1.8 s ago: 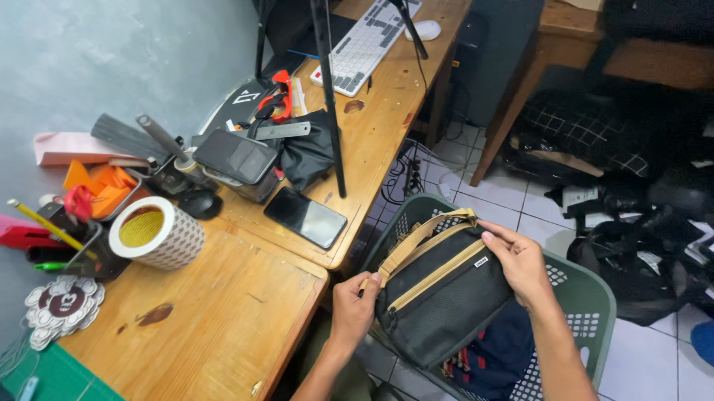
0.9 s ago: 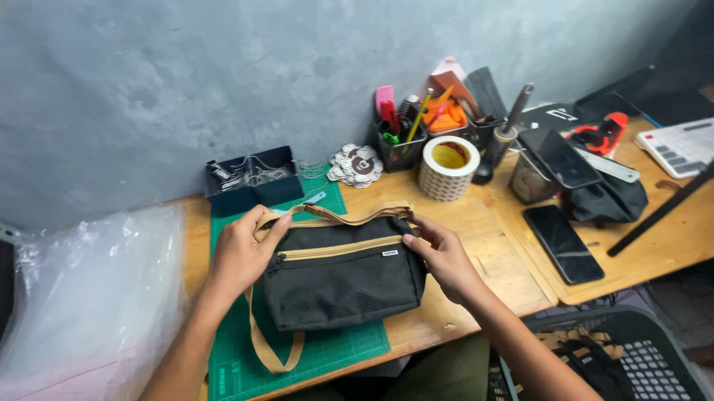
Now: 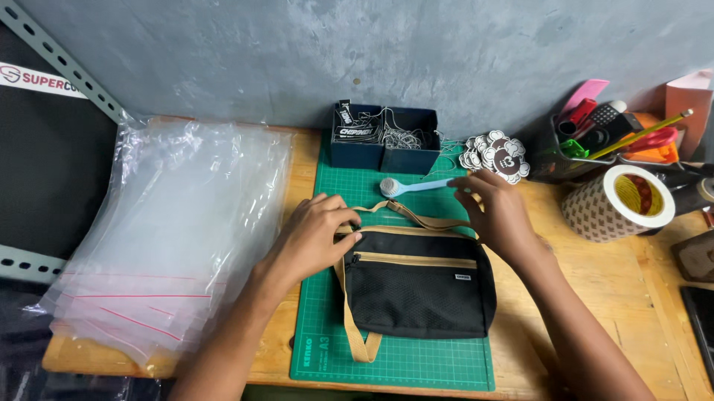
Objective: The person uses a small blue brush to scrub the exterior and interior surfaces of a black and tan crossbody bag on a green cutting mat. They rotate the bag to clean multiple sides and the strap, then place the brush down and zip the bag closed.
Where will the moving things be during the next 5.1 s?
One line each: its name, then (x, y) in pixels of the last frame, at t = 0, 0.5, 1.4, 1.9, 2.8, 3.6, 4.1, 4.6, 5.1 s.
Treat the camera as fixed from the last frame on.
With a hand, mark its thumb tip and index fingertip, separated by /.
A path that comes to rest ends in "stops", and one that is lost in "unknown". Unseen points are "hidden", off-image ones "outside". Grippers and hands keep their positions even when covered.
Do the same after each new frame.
small light blue brush: (417, 186) (425, 184) (432, 199) (416, 238) (405, 239) (465, 234) (474, 235) (469, 238) (475, 235)
left hand: (354, 232)/(357, 226) (359, 241)/(362, 225) (359, 243)/(363, 227) (357, 241)/(361, 231) (360, 240)/(364, 227) (355, 239)/(360, 234) (362, 253)/(362, 231) (388, 285)/(389, 235) (382, 289)/(389, 233)
right hand: (457, 196)/(454, 185) (459, 192)/(457, 186) (460, 189)/(454, 193) (435, 224)/(434, 229) (421, 226)/(420, 228) (480, 219)/(481, 220) (494, 226)/(488, 214) (468, 199)/(471, 221) (480, 196)/(479, 214)

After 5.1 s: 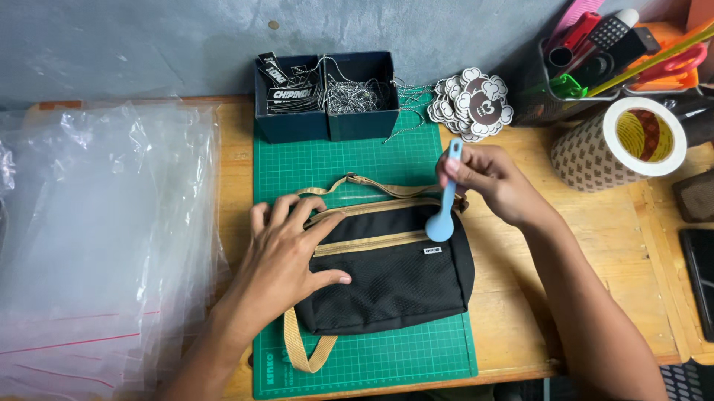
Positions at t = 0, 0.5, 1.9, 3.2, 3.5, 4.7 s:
small light blue brush: (447, 198) (447, 182) (447, 187) (442, 184) (441, 180) (387, 209)
left hand: (340, 280)/(342, 218) (338, 280)/(345, 218) (338, 279)/(343, 218) (339, 279)/(346, 219) (338, 279)/(345, 219) (294, 236)/(280, 236)
right hand: (443, 162)/(443, 184) (457, 146)/(453, 161) (436, 160)/(445, 183) (437, 156)/(440, 177) (435, 164)/(439, 183) (409, 198)/(395, 203)

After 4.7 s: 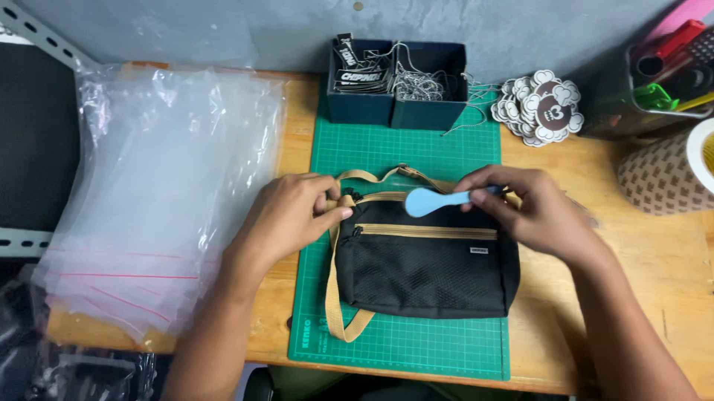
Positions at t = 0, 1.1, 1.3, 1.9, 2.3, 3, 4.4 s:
small light blue brush: (445, 199) (398, 236) (381, 229) (394, 268) (377, 296) (366, 287) (391, 241)
left hand: (349, 213)/(335, 210) (352, 204)/(349, 210) (351, 204)/(347, 211) (351, 206)/(347, 212) (362, 206)/(346, 209) (361, 206)/(347, 207) (346, 286)/(351, 284)
right hand: (471, 192)/(454, 195) (408, 221)/(411, 233) (396, 216)/(398, 226) (407, 247)/(407, 257) (380, 272)/(387, 289) (380, 270)/(375, 281) (411, 230)/(401, 227)

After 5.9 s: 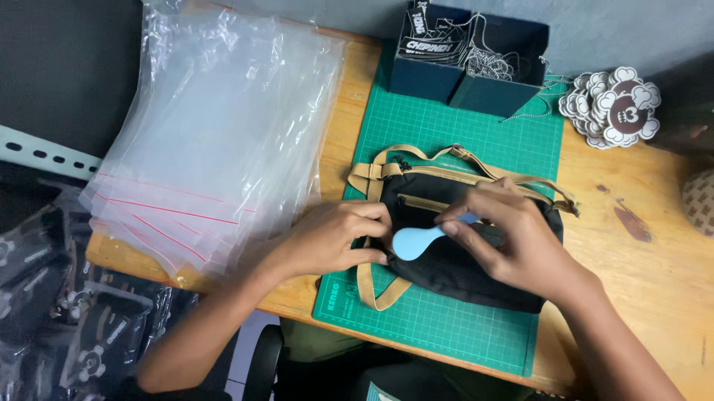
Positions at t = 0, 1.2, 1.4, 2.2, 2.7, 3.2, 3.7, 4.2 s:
black and tan crossbody bag: (469, 238) (488, 187) (488, 187) (488, 189) (487, 191) (488, 188) (489, 189) (484, 186)
small light blue brush: (431, 234) (455, 194) (445, 189) (444, 193) (465, 180) (447, 186) (453, 218) (433, 222)
left hand: (387, 262)/(381, 249) (407, 204)/(405, 201) (406, 205)/(402, 200) (409, 207)/(404, 198) (409, 208)/(409, 199) (406, 218)/(414, 212) (414, 205)/(423, 201) (420, 206)/(423, 198)
right hand: (445, 225)/(441, 228) (464, 200)/(466, 189) (453, 194)/(457, 185) (448, 199)/(452, 188) (474, 187)/(478, 181) (446, 199)/(452, 183) (433, 219)/(436, 202) (430, 229)/(432, 210)

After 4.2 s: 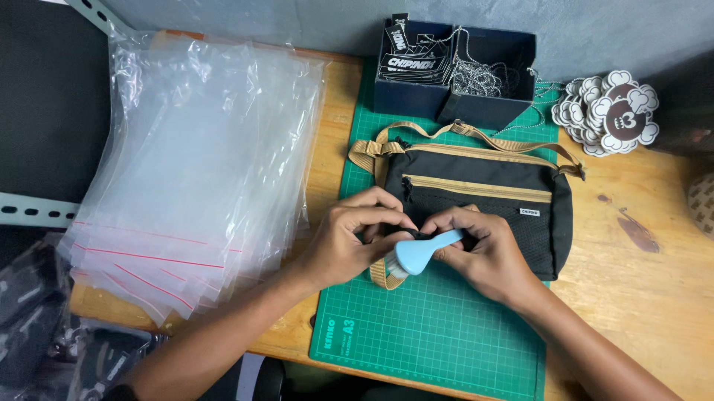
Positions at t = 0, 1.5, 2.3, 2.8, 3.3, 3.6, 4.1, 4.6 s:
black and tan crossbody bag: (477, 209) (481, 214) (483, 214) (483, 216) (486, 218) stops
small light blue brush: (427, 247) (455, 261) (444, 244) (439, 250) (427, 229) (440, 247) (440, 248) (453, 249)
left hand: (411, 237)/(414, 228) (406, 249)/(421, 220) (405, 247)/(419, 222) (405, 247)/(417, 226) (405, 250)/(417, 213) (407, 249)/(418, 207) (407, 248)/(415, 209) (409, 258)/(416, 226)
right hand: (425, 254)/(425, 235) (453, 254)/(465, 255) (449, 239)/(458, 235) (454, 244)/(458, 245) (437, 230)/(445, 223) (446, 240)/(454, 234) (443, 241)/(454, 237) (459, 238)/(469, 240)

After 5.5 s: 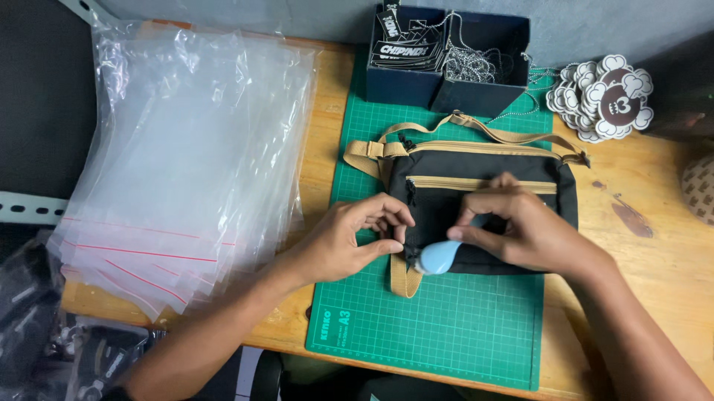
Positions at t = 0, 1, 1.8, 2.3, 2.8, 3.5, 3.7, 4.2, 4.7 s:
small light blue brush: (451, 245) (439, 254) (435, 229) (434, 228) (428, 241) (433, 252) (442, 235) (428, 224) (450, 221)
left hand: (403, 247)/(411, 226) (405, 233)/(387, 236) (403, 237)/(391, 238) (412, 229)/(419, 221) (407, 244)/(412, 237) (410, 241)/(413, 229) (406, 239)/(407, 231) (404, 235)/(411, 225) (411, 235)/(415, 233)
right hand: (448, 240)/(463, 240) (424, 239)/(421, 237) (434, 239)/(420, 236) (430, 233)/(423, 234) (422, 243)/(413, 232) (414, 250)/(417, 237) (434, 244)/(427, 224) (429, 241)/(428, 229) (455, 217)/(453, 225)

